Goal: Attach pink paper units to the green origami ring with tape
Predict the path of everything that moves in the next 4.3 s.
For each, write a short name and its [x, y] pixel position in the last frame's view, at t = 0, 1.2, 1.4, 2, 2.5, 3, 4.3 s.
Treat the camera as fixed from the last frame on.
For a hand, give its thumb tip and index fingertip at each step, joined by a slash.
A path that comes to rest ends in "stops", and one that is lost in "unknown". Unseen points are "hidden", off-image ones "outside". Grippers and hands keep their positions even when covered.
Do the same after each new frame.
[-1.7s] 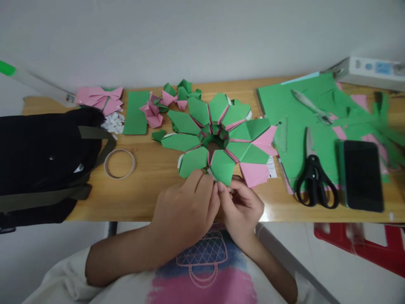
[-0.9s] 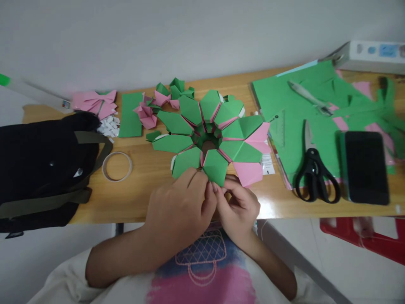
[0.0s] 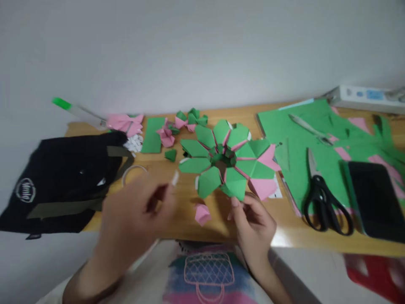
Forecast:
folded pink paper unit: [202, 214] [202, 214] [202, 214] [211, 225] [197, 226] [198, 231] [212, 233]
left hand: [166, 182]/[168, 190] [133, 139]/[124, 151] [167, 194]/[167, 198] [207, 215]/[210, 221] [191, 216]/[200, 218] [197, 225]/[209, 223] [206, 223]/[225, 210]
right hand: [231, 202]/[230, 204] [234, 202]/[230, 206] [234, 203]/[226, 208] [226, 219]/[222, 211] [234, 203]/[229, 206] [231, 205]/[226, 212] [231, 205]/[229, 214]

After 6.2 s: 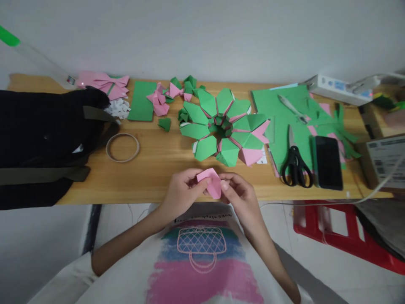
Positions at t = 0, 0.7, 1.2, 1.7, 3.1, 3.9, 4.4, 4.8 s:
folded pink paper unit: [211, 182] [214, 185] [218, 182] [210, 177] [207, 166] [204, 168] [208, 168] [208, 168]
left hand: [209, 179]/[211, 181] [209, 175]/[210, 177] [211, 175]/[212, 176] [210, 178]/[202, 169] [207, 164]/[200, 163] [207, 165]/[201, 162] [212, 167]/[204, 161] [212, 167]/[203, 161]
right hand: [219, 181]/[217, 180] [220, 187]/[219, 182] [232, 175]/[230, 167] [217, 179]/[219, 170] [226, 160]/[228, 175] stops

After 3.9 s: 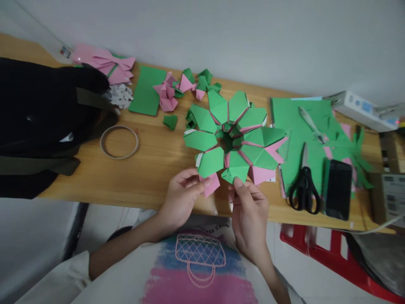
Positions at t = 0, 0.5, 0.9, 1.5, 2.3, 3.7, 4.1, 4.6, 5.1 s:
folded pink paper unit: [210, 183] [214, 185] [215, 185] [215, 184] [215, 184] [225, 186] [226, 188] [227, 189] [224, 190]
left hand: [214, 181]/[207, 174] [220, 185]/[211, 175] [220, 186]/[210, 175] [221, 186]/[212, 174] [215, 177]/[211, 174] [224, 182]/[217, 177] [225, 183]/[218, 176] [230, 185]/[221, 178] [227, 186]/[217, 179]
right hand: [235, 179]/[236, 195] [234, 177]/[234, 194] [234, 178]/[235, 195] [235, 179]/[236, 197] [235, 180]/[234, 196] [239, 180]/[240, 191] [240, 181]/[241, 194] [239, 183]/[241, 195] [235, 176]/[236, 181]

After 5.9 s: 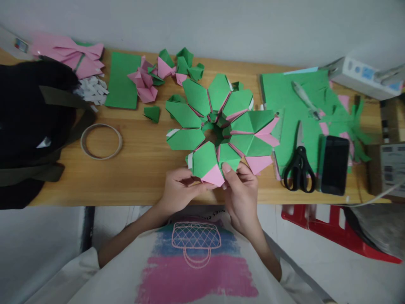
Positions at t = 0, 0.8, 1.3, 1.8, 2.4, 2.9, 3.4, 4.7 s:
green and pink origami ring: [216, 127] [217, 127] [216, 127] [217, 131] [213, 132] [209, 132] [214, 130] [214, 128]
folded pink paper unit: [213, 177] [214, 174] [216, 175] [216, 177] [203, 179] [198, 181] [199, 183] [202, 203]
left hand: [218, 185]/[210, 180] [218, 185]/[210, 179] [215, 180]/[214, 176] [216, 179]/[215, 178] [202, 183]/[202, 181] [193, 184]/[195, 179] [193, 185]/[192, 179] [202, 208]/[200, 198]
right hand: [223, 164]/[223, 172] [226, 181]/[222, 178] [221, 178]/[222, 176] [220, 178]/[222, 180] [218, 174]/[218, 173] [214, 174]/[213, 182] [222, 171]/[223, 178] [210, 208]/[211, 205]

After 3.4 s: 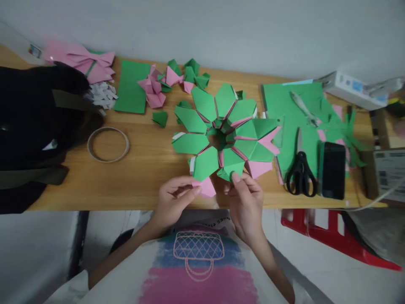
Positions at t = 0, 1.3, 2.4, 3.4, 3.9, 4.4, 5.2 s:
folded pink paper unit: [206, 187] [210, 207] [219, 228] [204, 186] [214, 184] [216, 184] [219, 184]
left hand: [201, 188]/[198, 182] [210, 212]/[208, 201] [214, 237]/[228, 227] [207, 196]/[202, 181] [217, 192]/[211, 186] [218, 192]/[212, 185] [222, 192]/[215, 184]
right hand: [231, 174]/[230, 181] [219, 211]/[220, 208] [218, 248]/[221, 239] [234, 173]/[233, 173] [236, 172]/[233, 182] [230, 174]/[231, 188] [237, 174]/[240, 198]

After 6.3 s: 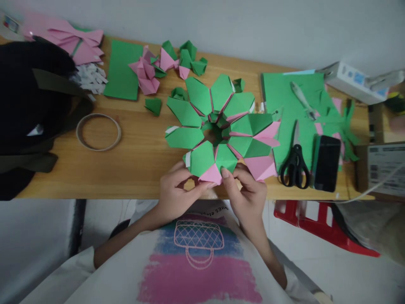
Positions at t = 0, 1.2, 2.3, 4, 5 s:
green and pink origami ring: [216, 128] [222, 126] [222, 129] [199, 91] [199, 91]
folded pink paper unit: [211, 176] [219, 174] [216, 186] [165, 131] [165, 131]
thin tape roll: [99, 132] [99, 132] [99, 132] [100, 134] [167, 172]
left hand: [214, 181]/[210, 177] [217, 168]/[211, 165] [193, 150]/[200, 150] [103, 147]/[104, 144] [147, 195]/[155, 199]
right hand: [223, 173]/[223, 189] [218, 174]/[218, 183] [224, 163]/[211, 173] [161, 278]/[125, 295] [147, 172]/[153, 176]

